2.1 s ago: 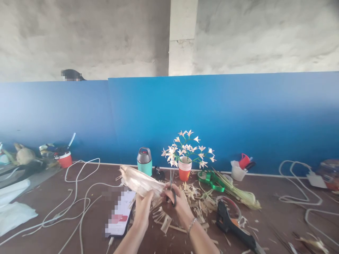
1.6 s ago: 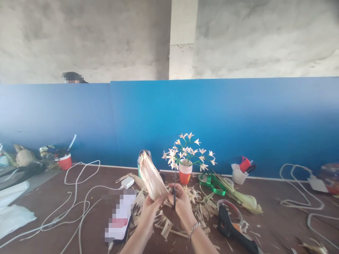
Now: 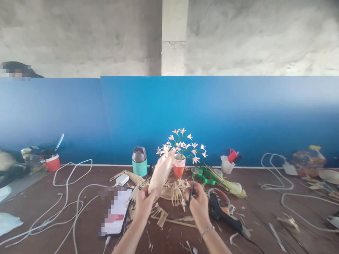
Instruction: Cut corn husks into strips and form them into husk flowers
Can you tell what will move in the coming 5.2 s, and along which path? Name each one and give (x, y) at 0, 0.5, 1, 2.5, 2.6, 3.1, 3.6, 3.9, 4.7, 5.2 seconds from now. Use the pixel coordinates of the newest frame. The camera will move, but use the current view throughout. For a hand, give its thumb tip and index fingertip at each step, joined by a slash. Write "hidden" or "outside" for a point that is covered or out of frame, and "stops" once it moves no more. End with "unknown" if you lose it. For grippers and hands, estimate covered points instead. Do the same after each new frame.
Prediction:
pale dried corn husk: (161, 174) (141, 173) (147, 177) (149, 177) (149, 177) (150, 174) (151, 173) (153, 175) (155, 173) (152, 174)
black-handled scissors: (191, 190) (174, 207) (167, 208) (169, 208) (169, 208) (171, 207) (171, 207) (170, 205) (171, 204) (173, 208)
left hand: (157, 189)/(156, 190) (154, 185)/(153, 184) (160, 191)/(161, 193) (160, 191)/(160, 190) (160, 191)/(160, 189) (160, 190)/(161, 188) (159, 191)/(160, 190) (162, 193)/(164, 191) (161, 192)/(162, 191) (160, 190)/(158, 188)
right hand: (184, 188)/(188, 183) (164, 207)/(164, 201) (159, 212)/(158, 209) (159, 211)/(161, 209) (159, 211)/(161, 209) (160, 211)/(163, 210) (161, 212)/(164, 211) (160, 210)/(162, 209) (163, 211)/(165, 211) (163, 215)/(166, 211)

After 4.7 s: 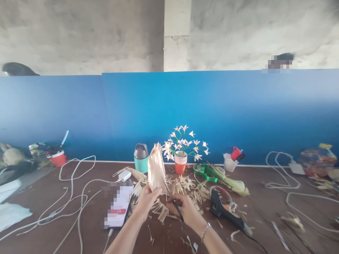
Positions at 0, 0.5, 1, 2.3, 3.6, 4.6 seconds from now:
black-handled scissors: (172, 200) (174, 204) (173, 205) (176, 200) (174, 206) (173, 204)
right hand: (163, 206)/(166, 206) (164, 210)/(167, 207) (164, 212)/(166, 208) (167, 203)/(169, 194) (164, 213)/(164, 197) (164, 210)/(164, 203)

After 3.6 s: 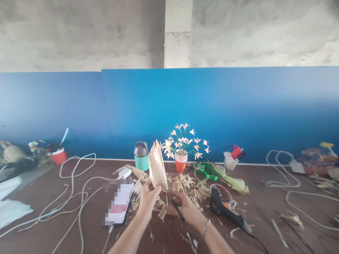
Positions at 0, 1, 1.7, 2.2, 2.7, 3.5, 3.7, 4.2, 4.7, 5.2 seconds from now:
pale dried corn husk: (157, 167) (156, 167) (156, 168) (155, 168) (150, 172) (151, 175) (151, 176) (152, 178) (152, 179) (145, 175)
left hand: (162, 186)/(161, 182) (163, 184)/(161, 182) (164, 184)/(162, 183) (165, 185)/(163, 183) (157, 179)/(153, 178) (157, 181)/(155, 181) (158, 181)/(156, 182) (161, 183)/(158, 182) (162, 184)/(158, 184) (153, 178)/(149, 179)
right hand: (164, 210)/(164, 195) (164, 208)/(164, 201) (163, 207)/(164, 203) (163, 206)/(164, 204) (164, 208)/(165, 207) (162, 209)/(164, 207) (162, 208)/(163, 205) (161, 206)/(163, 205) (160, 205)/(164, 206) (163, 211)/(165, 209)

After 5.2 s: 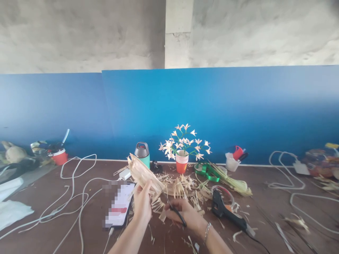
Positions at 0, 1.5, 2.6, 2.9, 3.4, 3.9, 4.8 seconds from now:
pale dried corn husk: (145, 176) (150, 179) (156, 184) (147, 176) (148, 174) (152, 177) (155, 177)
left hand: (153, 180)/(150, 180) (157, 183)/(151, 187) (164, 187)/(160, 188) (155, 181)/(151, 181) (154, 181)/(154, 179) (157, 184)/(153, 183) (159, 185)/(157, 183)
right hand: (164, 213)/(166, 211) (168, 215)/(166, 212) (161, 208)/(160, 204) (166, 215)/(166, 215) (170, 214)/(170, 216) stops

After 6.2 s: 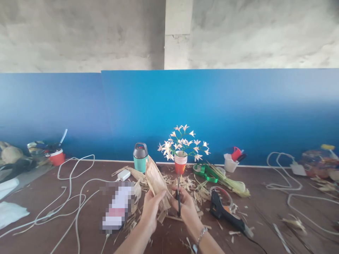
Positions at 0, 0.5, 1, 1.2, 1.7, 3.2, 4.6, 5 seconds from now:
pale dried corn husk: (157, 183) (155, 184) (144, 178) (139, 179) (141, 182) (153, 188) (143, 179) (143, 181)
black-handled scissors: (179, 195) (177, 195) (173, 204) (170, 210) (171, 209) (172, 213) (170, 209) (169, 209)
left hand: (167, 190)/(164, 187) (165, 190)/(161, 188) (153, 182)/(150, 180) (150, 180)/(145, 180) (151, 183)/(149, 183) (163, 187)/(162, 188) (155, 183)/(150, 183) (154, 183)/(150, 182)
right hand: (167, 199)/(173, 190) (166, 200)/(171, 193) (164, 207)/(165, 206) (162, 217)/(163, 216) (163, 218)/(163, 218) (160, 214)/(156, 201) (162, 216)/(162, 213) (160, 214)/(161, 213)

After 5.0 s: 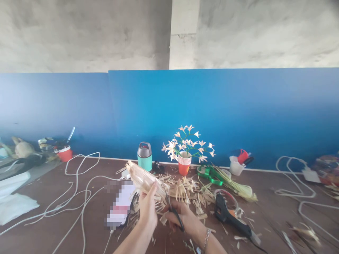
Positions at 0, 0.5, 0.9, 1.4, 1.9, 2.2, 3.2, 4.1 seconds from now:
pale dried corn husk: (146, 180) (145, 181) (145, 181) (147, 180) (148, 180) (151, 179) (153, 175) (151, 175)
black-handled scissors: (173, 210) (172, 208) (172, 208) (173, 207) (173, 207) (173, 208) (177, 211) (177, 217)
right hand: (163, 215)/(164, 213) (164, 213)/(165, 211) (164, 212)/(165, 212) (164, 212)/(164, 212) (165, 213)/(166, 212) (167, 215)/(166, 215) (169, 218)/(171, 219) (170, 225)/(170, 222)

